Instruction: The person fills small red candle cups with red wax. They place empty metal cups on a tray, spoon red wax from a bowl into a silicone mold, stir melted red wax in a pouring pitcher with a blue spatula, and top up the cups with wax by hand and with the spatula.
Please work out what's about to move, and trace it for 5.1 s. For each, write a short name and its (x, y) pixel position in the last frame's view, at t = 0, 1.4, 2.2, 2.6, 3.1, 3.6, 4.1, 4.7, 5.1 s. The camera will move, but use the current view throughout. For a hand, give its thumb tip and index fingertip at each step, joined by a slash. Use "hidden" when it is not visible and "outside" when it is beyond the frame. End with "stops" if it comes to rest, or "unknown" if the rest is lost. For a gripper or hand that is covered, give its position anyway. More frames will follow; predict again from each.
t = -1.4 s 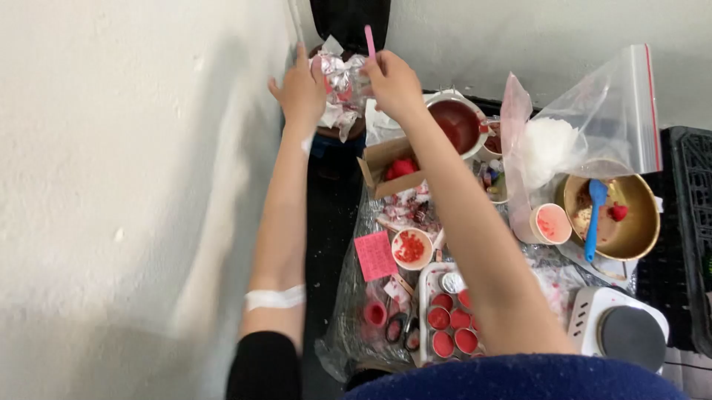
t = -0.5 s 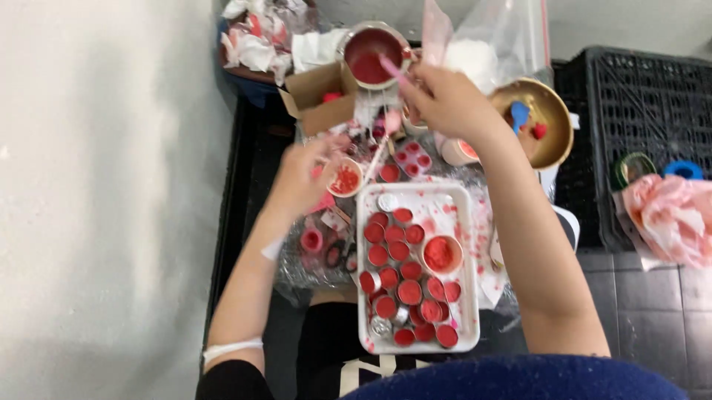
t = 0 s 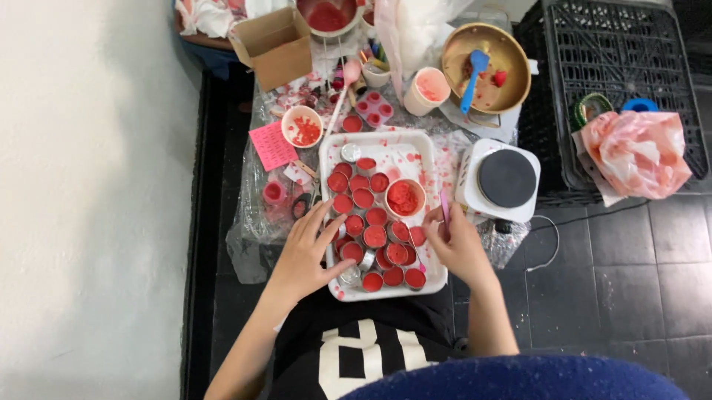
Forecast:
pink plastic tweezers: (445, 211) (459, 185) (454, 194) (461, 198) (436, 205) (461, 209) (434, 201) (332, 190) (294, 177)
white tray of red candle cups: (383, 214) (396, 201) stops
left hand: (353, 263)/(343, 214) (401, 212)/(393, 190) (392, 206)/(373, 208) (388, 244)/(387, 205) (405, 244)/(400, 191) (415, 242)/(410, 229) (336, 208)/(328, 211) (328, 209)/(325, 201) (332, 209)/(336, 199)
right hand: (425, 227)/(434, 219) (424, 195)/(447, 170) (439, 187)/(448, 196) (437, 192)/(452, 200) (415, 222)/(429, 215) (426, 214)/(449, 213) (430, 217)/(422, 199) (334, 207)/(343, 158) (379, 207)/(376, 195)

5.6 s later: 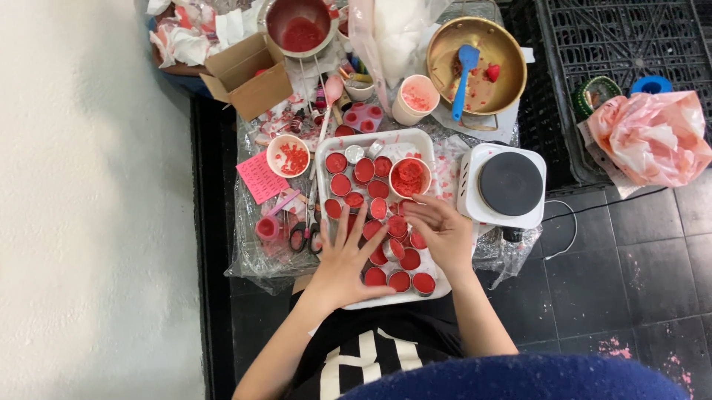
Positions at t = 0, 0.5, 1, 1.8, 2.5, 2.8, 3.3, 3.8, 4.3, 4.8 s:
paper cup of red wax scraps: (409, 178) (409, 178) (409, 178) (423, 163) (415, 139) (423, 118) (459, 87) (486, 54) (484, 70) (492, 58)
blue spatula: (463, 80) (463, 80) (463, 80) (463, 80) (463, 80) (467, 96) (515, 103) (558, 103) (527, 98) (538, 102)
left hand: (394, 286)/(386, 222) (393, 281)/(394, 225) (406, 251)/(395, 194) (378, 236)/(364, 192) (425, 164)/(405, 119) (430, 144)/(409, 99) (451, 90)/(479, 73) (467, 69)/(499, 53) (462, 86)/(494, 51) (475, 70)/(502, 68)
right hand: (413, 219)/(414, 195) (419, 234)/(408, 208) (461, 219)/(416, 194) (425, 189)/(428, 179) (458, 152)/(477, 122) (445, 144)/(460, 107) (538, 110)/(528, 103) (609, 125)/(593, 126) (566, 118)/(547, 119) (577, 122)/(559, 123)

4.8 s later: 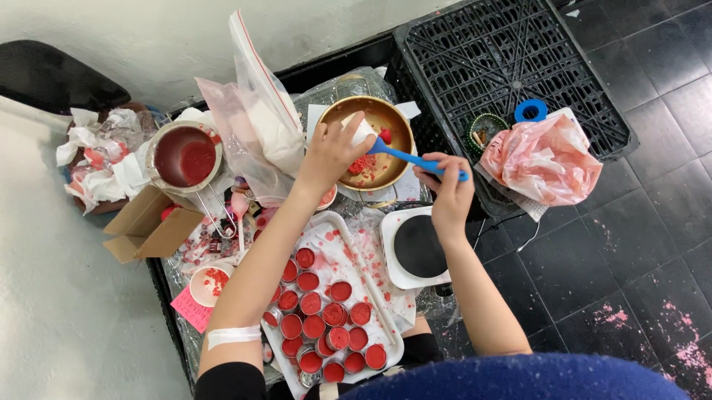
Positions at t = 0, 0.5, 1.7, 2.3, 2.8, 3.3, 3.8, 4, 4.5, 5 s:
paper cup of red wax scraps: (358, 131) (357, 127) (348, 136) (337, 164) (321, 192) (312, 190) stops
blue spatula: (412, 159) (411, 157) (408, 162) (417, 190) (418, 206) (408, 212) (285, 291) (259, 288) (223, 276) (226, 281)
left hand: (351, 144)/(371, 136) (348, 139)/(370, 128) (349, 149)/(361, 140) (333, 186)/(324, 148) (329, 213)/(299, 175) (301, 256)/(298, 242) (199, 347)/(188, 333) (217, 364)/(186, 354) (237, 368)/(213, 352) (232, 363)/(209, 350)
right hand: (454, 163)/(441, 167) (452, 162)/(440, 166) (448, 162)/(437, 167) (443, 212)/(438, 208) (447, 225)/(440, 221) (445, 232)/(439, 230) (318, 313)/(314, 300) (287, 318)/(275, 306) (251, 313)/(235, 296) (257, 344)/(237, 331)

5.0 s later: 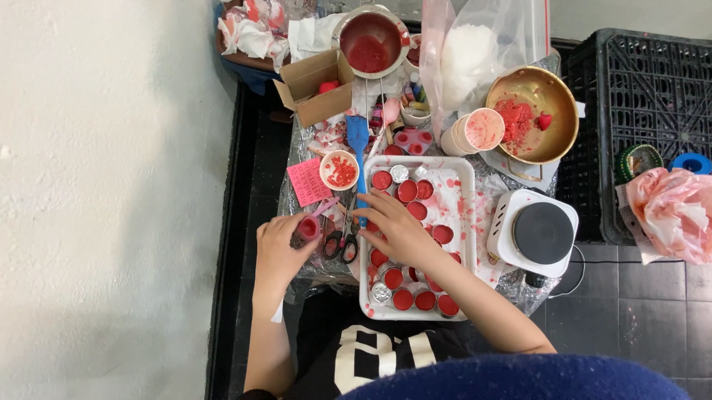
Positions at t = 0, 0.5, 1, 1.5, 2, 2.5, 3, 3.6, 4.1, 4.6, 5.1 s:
small round pink silicone mold: (308, 228) (340, 224) (341, 219) (343, 216) (342, 219) (335, 218) (309, 199) (313, 193) stops
pink four-cavity silicone mold: (413, 141) (413, 141) (413, 141) (413, 141) (406, 142) (413, 138) (419, 157) (416, 180) (409, 199) (411, 205) (423, 204)
left hand: (317, 239)/(306, 216) (341, 239)/(335, 210) (350, 230)/(341, 202) (350, 231)/(340, 214) (347, 232)/(339, 217) (339, 229)/(330, 216) (321, 205)/(309, 196) (335, 204)/(304, 180) (400, 222)/(389, 183) (408, 230)/(395, 193) (421, 233)/(408, 195)
right hand: (361, 234)/(355, 213) (357, 255)/(345, 226) (390, 224)/(389, 201) (379, 201)/(385, 169) (403, 157)/(419, 128) (408, 152)/(426, 121) (410, 171)/(435, 138) (402, 199)/(436, 160) (418, 224)/(434, 191) (426, 227)/(435, 214) (421, 232)/(431, 217)

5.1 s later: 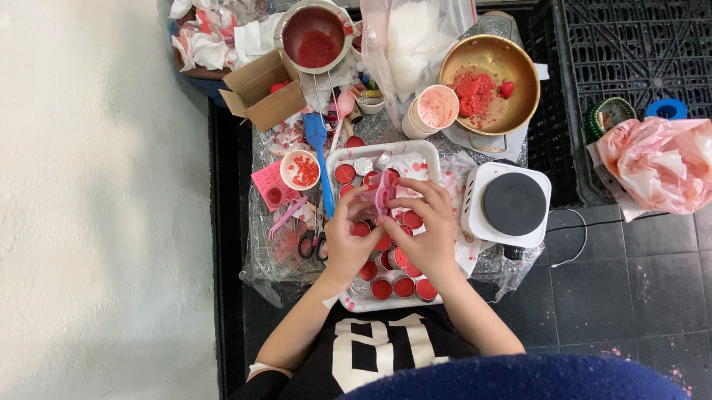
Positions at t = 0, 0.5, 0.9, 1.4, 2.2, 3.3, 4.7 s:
pink four-cavity silicone mold: (383, 193) (379, 195) (380, 194) (379, 200) (369, 201) (361, 210) (355, 213)
left hand: (387, 222)/(368, 186) (392, 222)/(364, 193) (390, 220)/(364, 192) (381, 221)/(364, 186) (367, 221)/(356, 189) (374, 218)/(357, 201) (362, 216)/(352, 207)
right hand: (383, 221)/(390, 205) (389, 217)/(389, 205) (392, 211)/(393, 202) (428, 196)/(427, 189) (472, 127)/(474, 120) (384, 218)/(390, 203) (376, 218)/(380, 207)

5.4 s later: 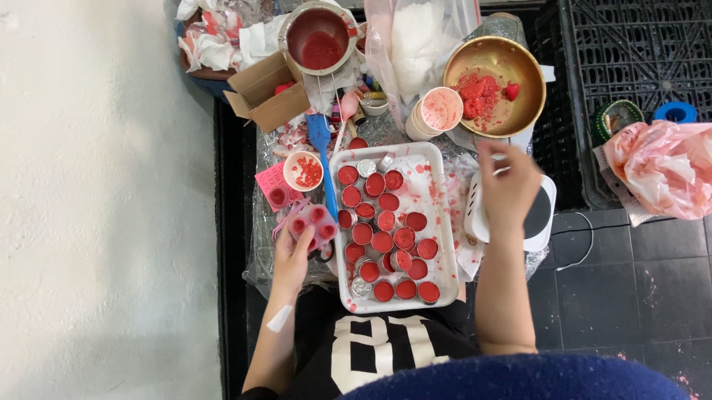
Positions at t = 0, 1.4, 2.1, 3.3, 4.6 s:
pink four-cavity silicone mold: (313, 226) (294, 241) (293, 226) (272, 234) (272, 234)
steel pouring pot with red wax: (318, 39) (318, 39) (318, 39) (379, 101) (527, 165)
white paper towel: (260, 41) (260, 41) (260, 41) (260, 41) (271, 24)
left hand: (308, 229)/(301, 208) (299, 258)/(278, 241) (306, 228)/(287, 214) (319, 124)/(305, 96) (303, 44)/(295, 38)
right hand: (482, 148)/(487, 145) (371, 221)/(374, 216) (327, 128)/(348, 90) (409, 187)/(426, 155) (519, 249)/(551, 234)

